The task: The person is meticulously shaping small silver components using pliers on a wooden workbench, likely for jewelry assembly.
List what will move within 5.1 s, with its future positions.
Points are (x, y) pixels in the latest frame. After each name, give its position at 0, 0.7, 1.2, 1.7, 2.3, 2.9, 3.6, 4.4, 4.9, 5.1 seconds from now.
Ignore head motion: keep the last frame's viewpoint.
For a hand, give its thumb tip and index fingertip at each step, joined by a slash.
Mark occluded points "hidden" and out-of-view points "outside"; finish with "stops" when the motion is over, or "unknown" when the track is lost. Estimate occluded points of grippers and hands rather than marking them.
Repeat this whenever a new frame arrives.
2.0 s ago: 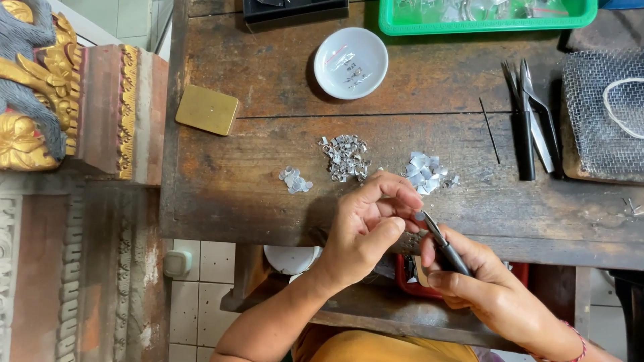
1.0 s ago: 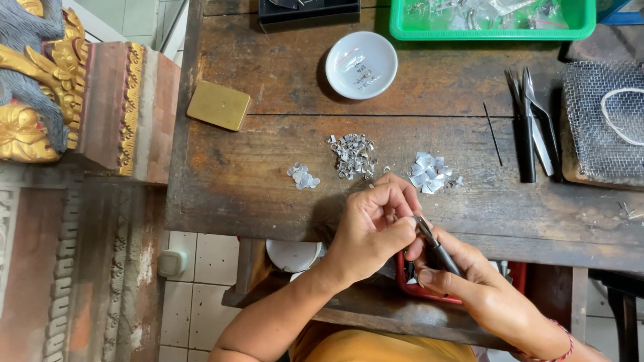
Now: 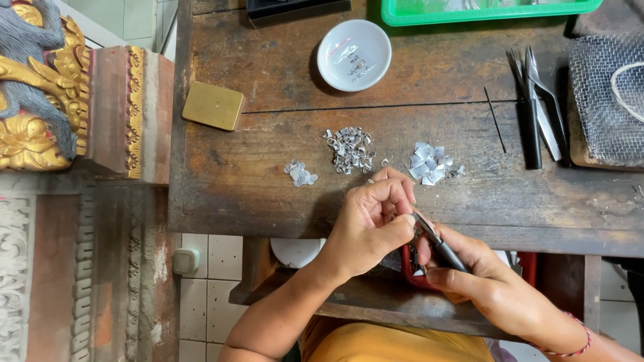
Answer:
black-handled metal snips: (441, 245) (445, 250) (443, 251) (462, 243) (446, 245) (456, 235) (457, 227) (459, 231) stops
small silver disc: (414, 215) (413, 218) (411, 219) (403, 195) (394, 167) (406, 177) (424, 197) (426, 202) stops
left hand: (411, 219)/(404, 224) (411, 223)/(403, 226) (410, 227)/(400, 227) (379, 179)/(378, 181) (392, 176)/(380, 162) (404, 187)/(380, 172) (417, 202)/(398, 185) (422, 208)/(402, 189) (423, 208)/(401, 190) (424, 209)/(409, 184)
right hand: (423, 271)/(429, 271) (435, 285)/(439, 276) (438, 290)/(435, 277) (442, 254)/(439, 249) (446, 245)/(428, 222) (457, 238)/(441, 210) (453, 228)/(444, 192) (459, 232)/(451, 203) (459, 237)/(449, 207) (460, 237)/(450, 208)

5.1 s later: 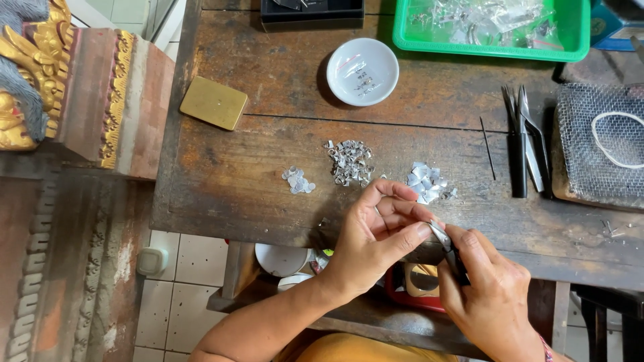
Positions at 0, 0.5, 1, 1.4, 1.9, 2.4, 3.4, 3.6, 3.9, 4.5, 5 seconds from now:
left hand: (425, 229)/(411, 204) (426, 231)/(402, 204) (424, 230)/(399, 204) (424, 228)/(398, 206) (427, 231)/(402, 203) (426, 227)/(398, 202) (426, 227)/(400, 200) (425, 226)/(399, 202) (425, 225)/(399, 204) (426, 224)/(412, 200) (427, 224)/(427, 206)
right hand: (451, 259)/(444, 230) (452, 256)/(446, 225) (451, 261)/(444, 229) (451, 262)/(444, 230) (450, 256)/(444, 224) (451, 262)/(442, 227) (451, 264)/(442, 226) (453, 264)/(442, 228) (455, 265)/(443, 231) (457, 268)/(445, 234) (458, 272)/(445, 236)

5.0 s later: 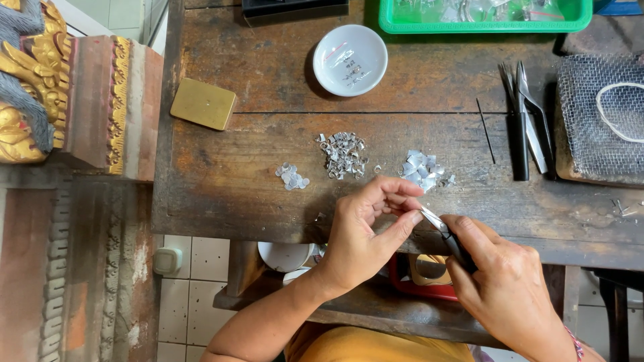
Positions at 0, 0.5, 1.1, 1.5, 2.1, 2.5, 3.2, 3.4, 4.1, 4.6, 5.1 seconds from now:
black-handled metal snips: (452, 241) (453, 243) (470, 230) (463, 230) (458, 230) (457, 231) (452, 236) (452, 236) (450, 240) (453, 236) (465, 229)
small silver disc: (421, 210) (423, 212) (417, 202) (413, 203) (409, 200) (411, 199) (418, 207) (419, 207) (420, 209) (423, 208) (412, 203)
left hand: (420, 214)/(418, 195) (419, 214)/(427, 209) (423, 215)/(416, 194) (419, 211)/(421, 198) (414, 209)/(416, 195) (414, 209)/(413, 186) (418, 214)/(407, 191) (420, 216)/(409, 192) (420, 218)/(407, 196) (420, 216)/(409, 200) (418, 213)/(418, 197)
right hand: (457, 261)/(443, 224) (459, 261)/(443, 229) (469, 243)/(463, 212) (464, 243)/(459, 214) (461, 244)/(455, 215) (461, 243)/(454, 215) (454, 243)/(443, 216) (455, 243)/(443, 215) (454, 246)/(439, 216) (458, 246)/(446, 214) (465, 240)/(458, 208)

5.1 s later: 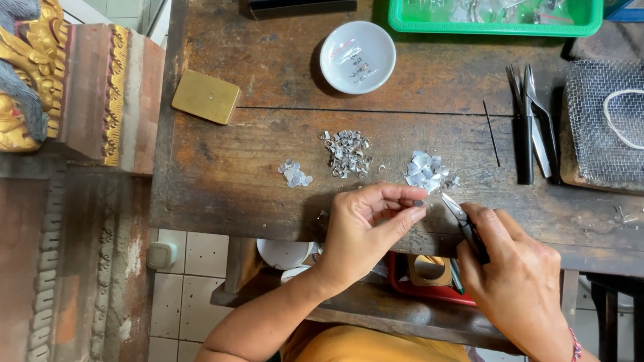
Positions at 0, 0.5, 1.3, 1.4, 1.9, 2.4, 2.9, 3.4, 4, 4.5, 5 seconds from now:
black-handled metal snips: (469, 230) (461, 230) (454, 238) (454, 238) (453, 239) (453, 241) (454, 243) (461, 235) stops
small silver disc: (419, 203) (417, 202) (424, 207) (424, 208) (424, 210) (424, 210) (425, 211) (426, 203) (410, 193) stops
left hand: (424, 213)/(425, 197) (422, 211)/(421, 199) (424, 214)/(415, 199) (425, 216)/(415, 200) (425, 216)/(414, 202) (426, 217)/(415, 204) (427, 219)/(415, 204) (424, 211)/(426, 199) (404, 197)/(405, 189) (416, 206)/(412, 192) (412, 203)/(412, 184)
right hand: (469, 242)/(463, 209) (464, 243)/(456, 212) (458, 242)/(445, 211) (460, 242)/(444, 212) (460, 244)/(443, 214) (460, 247)/(442, 216) (458, 253)/(443, 220) (462, 249)/(451, 215) (466, 244)/(458, 210) stops

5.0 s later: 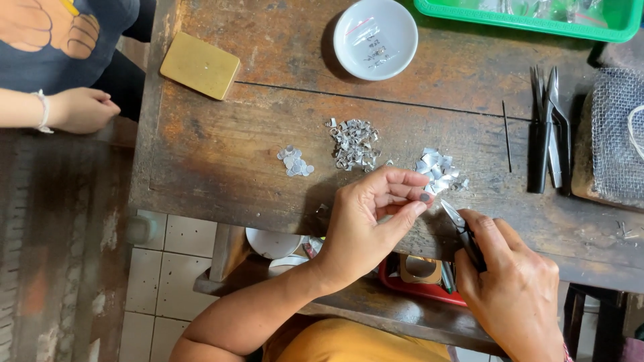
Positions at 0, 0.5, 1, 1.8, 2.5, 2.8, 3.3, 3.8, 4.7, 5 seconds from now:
small silver disc: (425, 197) (426, 200) (429, 200) (446, 213) (419, 192) (421, 194) (424, 197) (441, 213) stops
left hand: (424, 206)/(427, 186) (430, 208)/(434, 194) (433, 211)/(434, 195) (440, 217)/(439, 216) (424, 202)/(422, 189) (423, 202)/(428, 189) (428, 207)/(429, 189) (433, 216)/(428, 188) (436, 221)/(430, 192) (436, 221)/(430, 196)

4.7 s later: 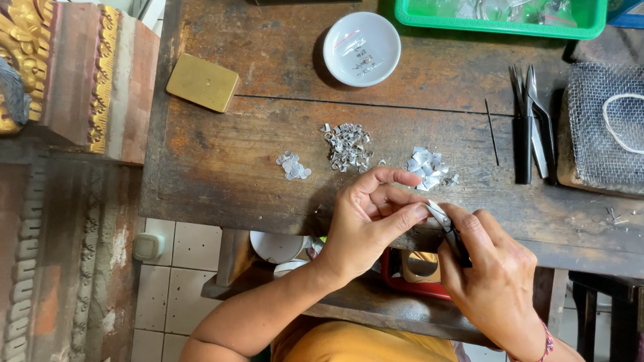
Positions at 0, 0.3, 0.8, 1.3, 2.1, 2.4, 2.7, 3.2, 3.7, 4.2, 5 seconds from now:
black-handled metal snips: (453, 235) (453, 238) (454, 237) (456, 234) (466, 240) (475, 232) (470, 230) (470, 230) (468, 229) (457, 231) (454, 233)
small silver disc: (428, 205) (427, 207) (427, 205) (429, 205) (427, 198) (411, 189) (414, 188) (415, 195) (417, 191) (424, 201) (425, 206)
left hand: (424, 212)/(418, 185) (424, 212)/(418, 188) (425, 210)/(417, 189) (426, 210)/(423, 189) (426, 205)/(424, 196) (409, 192)/(417, 175) (412, 197)/(420, 177) (422, 204)/(414, 194) (415, 200)/(416, 186) (419, 201)/(418, 196) (426, 212)/(410, 190)
right hand: (452, 238)/(443, 205) (453, 242)/(443, 208) (452, 246)/(439, 209) (459, 246)/(449, 213) (460, 246)/(454, 218) (471, 237)/(469, 210) (466, 237)/(464, 209) (466, 236)/(464, 209) (464, 230)/(458, 204) (459, 234)/(446, 203) (455, 234)/(443, 202)

